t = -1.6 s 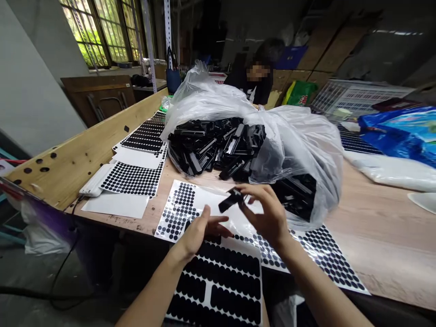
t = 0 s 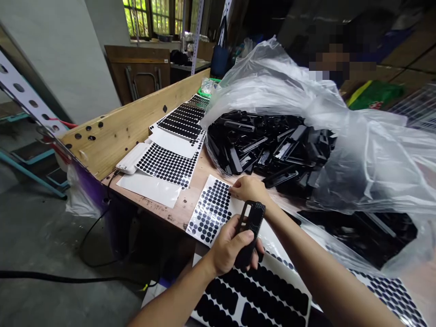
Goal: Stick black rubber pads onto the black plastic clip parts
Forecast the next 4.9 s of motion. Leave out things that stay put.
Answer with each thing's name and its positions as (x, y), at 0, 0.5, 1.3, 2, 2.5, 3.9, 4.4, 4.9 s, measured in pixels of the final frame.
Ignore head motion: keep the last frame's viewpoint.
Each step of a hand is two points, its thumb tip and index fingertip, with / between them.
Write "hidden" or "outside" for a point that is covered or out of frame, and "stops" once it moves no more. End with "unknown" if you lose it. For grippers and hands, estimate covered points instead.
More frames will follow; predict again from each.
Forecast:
black textured plastic clip: (249, 233) (246, 237) (250, 224) (252, 224) (252, 225) (255, 229) (265, 233) (264, 233)
left hand: (255, 230)/(252, 228) (257, 233)/(252, 231) (250, 218)/(257, 223) (252, 218)/(259, 223) (252, 219)/(258, 223) (257, 223)/(260, 226) (260, 227)/(270, 229) (260, 227)/(271, 229)
right hand: (232, 188)/(234, 191) (233, 188)/(234, 191) (267, 225)/(266, 234) (256, 225)/(263, 231) (255, 223)/(261, 229) (273, 255)/(270, 258) (288, 219)/(288, 225) (286, 219)/(286, 225)

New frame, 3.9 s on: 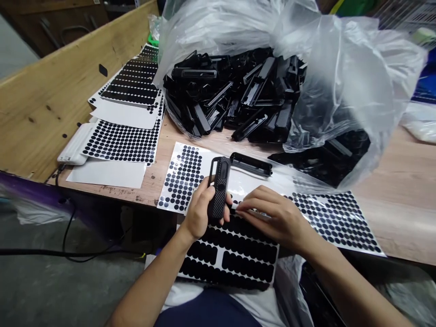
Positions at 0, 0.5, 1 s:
black textured plastic clip: (218, 190) (227, 190) (227, 190)
left hand: (218, 183)/(225, 185) (222, 186)/(236, 184) (222, 187)/(236, 184)
right hand: (238, 208)/(237, 211) (244, 171)/(248, 177) (242, 171)/(246, 177)

